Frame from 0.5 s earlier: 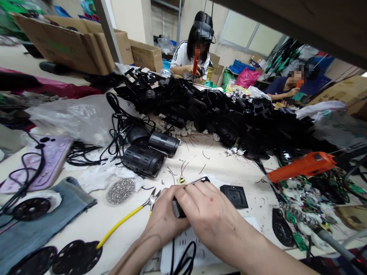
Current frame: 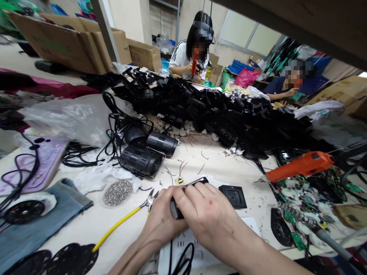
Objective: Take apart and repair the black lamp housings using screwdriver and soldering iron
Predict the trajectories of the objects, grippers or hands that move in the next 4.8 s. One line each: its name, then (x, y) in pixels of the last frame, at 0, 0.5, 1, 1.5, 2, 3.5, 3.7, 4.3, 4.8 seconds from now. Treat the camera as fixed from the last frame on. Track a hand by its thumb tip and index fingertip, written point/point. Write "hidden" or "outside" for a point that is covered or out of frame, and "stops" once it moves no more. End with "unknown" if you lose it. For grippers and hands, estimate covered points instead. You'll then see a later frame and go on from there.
black lamp cover with bracket: (179, 207) (179, 206) (179, 208) (185, 203) (191, 204) hidden (195, 212) (193, 205) (195, 206)
small blue-handled screwdriver: hidden hidden hidden hidden (205, 197) hidden hidden (184, 186) (190, 195)
left hand: (185, 209)/(183, 195) (185, 210)/(183, 194) (188, 210)/(184, 191) (187, 211)/(183, 191) (189, 216)/(183, 191) (190, 206)/(185, 186) (185, 196)/(187, 201) (185, 189)/(182, 193) (188, 192)/(188, 195)
right hand: (187, 204)/(175, 194) (192, 207)/(174, 196) (191, 205)/(173, 195) (200, 205)/(181, 191) (209, 202)/(199, 190) (194, 202)/(183, 205) (194, 198)/(185, 204) (200, 209)/(198, 196) (188, 225)/(189, 196)

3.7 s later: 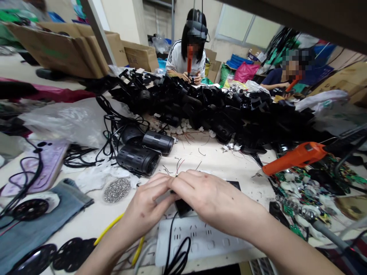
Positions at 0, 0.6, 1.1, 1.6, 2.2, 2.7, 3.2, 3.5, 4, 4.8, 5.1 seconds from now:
black lamp cover with bracket: (184, 206) (187, 201) (187, 201) (184, 202) (184, 199) (189, 201) (193, 206) (193, 207) stops
small blue-handled screwdriver: hidden (177, 180) (184, 185) (190, 174) (199, 198) (219, 213) (225, 213) (227, 213) (217, 207) (208, 201) (207, 201)
left hand: (177, 191)/(180, 196) (178, 185)/(176, 189) (181, 188)/(180, 190) (185, 215)/(180, 188) (181, 213)/(177, 191) (188, 213)/(183, 192) (196, 214)/(195, 195) (198, 216)/(194, 197) (198, 215)/(192, 196) (196, 217)/(191, 196) (195, 218)/(193, 197)
right hand: (183, 193)/(175, 199) (194, 204)/(192, 192) (180, 219)/(182, 192) (196, 180)/(194, 184) (194, 209)/(193, 206) (207, 210)/(208, 221) (214, 211)/(217, 214) (220, 209)/(221, 221) (218, 203)/(203, 199) (219, 195)/(211, 209) (208, 197)/(212, 203)

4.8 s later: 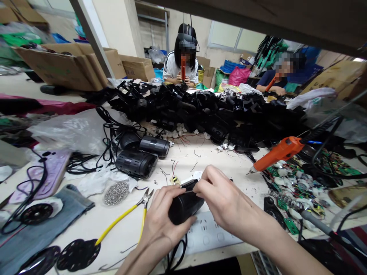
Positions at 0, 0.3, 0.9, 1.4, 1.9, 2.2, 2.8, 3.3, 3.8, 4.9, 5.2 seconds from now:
black lamp cover with bracket: (186, 205) (186, 206) (183, 204) (185, 194) (189, 198) (183, 184) (183, 187) (185, 188) (209, 171) (224, 182) (218, 178)
corded black lamp body with circuit board: hidden hidden hidden (188, 209) (189, 212) (183, 195) (182, 198) (184, 199) (183, 185) (177, 185) (177, 185)
small blue-handled screwdriver: (193, 191) (194, 193) (193, 192) (212, 170) (211, 160) stops
left hand: (191, 214)/(185, 193) (189, 214)/(186, 194) (188, 213)/(183, 192) (181, 206)/(169, 186) (178, 187)/(182, 185) (182, 194)/(172, 178) (176, 203)/(172, 182) (178, 204)/(174, 182) (182, 204)/(169, 182) (222, 191)/(224, 183) (208, 186)/(210, 184)
right hand: (207, 189)/(200, 202) (198, 192)/(203, 197) (205, 194)/(198, 201) (205, 174)/(201, 163) (197, 223)/(190, 192) (184, 192)/(189, 168) (182, 197)/(186, 170) (185, 201)/(188, 173) (206, 183)/(211, 157) (232, 198)/(227, 165) (215, 196)/(219, 166)

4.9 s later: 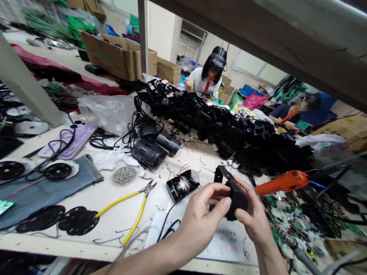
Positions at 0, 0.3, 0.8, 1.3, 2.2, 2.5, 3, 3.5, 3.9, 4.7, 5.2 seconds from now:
black lamp cover with bracket: (231, 193) (222, 188) (216, 186) (219, 190) (265, 233) (233, 203) (212, 183) (207, 190) (206, 189) (201, 190) (200, 192)
left hand: (229, 200)/(231, 193) (215, 192)/(215, 192) stops
right hand: (235, 209)/(234, 179) (216, 205)/(226, 178) (212, 203)/(228, 176) (228, 171)/(226, 171) (305, 274)/(301, 239) unknown

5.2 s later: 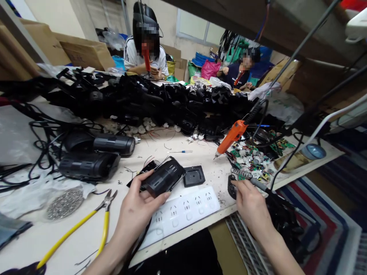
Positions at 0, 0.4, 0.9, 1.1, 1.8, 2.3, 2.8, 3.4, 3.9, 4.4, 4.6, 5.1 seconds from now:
black lamp cover with bracket: (163, 178) (167, 177) (166, 178) (164, 179) (159, 166) (195, 154) stops
corded black lamp body with circuit board: (146, 173) (146, 173) (146, 173) (146, 173) (146, 173) (148, 179) (152, 180) (133, 183) (128, 201) (157, 195) (161, 196) (161, 192)
left hand: (170, 189)/(153, 172) (173, 189)/(157, 172) (170, 195)/(157, 175) (169, 194)/(156, 175) (167, 188)/(151, 167) (130, 174)/(131, 172) (144, 177)/(144, 181) (114, 184)/(121, 181) (109, 201)/(128, 191) (136, 188)/(152, 178) (143, 191)/(156, 180) (144, 189)/(156, 177)
right hand: (239, 190)/(229, 182) (209, 163)/(214, 159) (210, 160)/(214, 156) (227, 180)/(223, 182) (159, 183)/(161, 154) (190, 159)/(196, 145) outside (165, 266)/(159, 256) (191, 260)/(181, 263) (219, 198)/(214, 197) (216, 196)/(211, 195) (212, 198)/(205, 199)

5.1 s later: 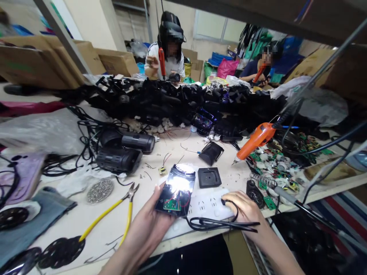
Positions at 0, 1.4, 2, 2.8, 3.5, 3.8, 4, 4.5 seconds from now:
corded black lamp body with circuit board: (177, 190) (174, 199) (173, 202) (162, 197) (163, 197) (164, 196) (170, 190) (174, 177)
left hand: (163, 185)/(173, 175) (164, 193)/(172, 188) (162, 197)/(168, 189) (155, 192)/(165, 188) (156, 193)/(166, 189) (156, 192)/(166, 189) (160, 187)/(169, 185) (165, 173)/(174, 171)

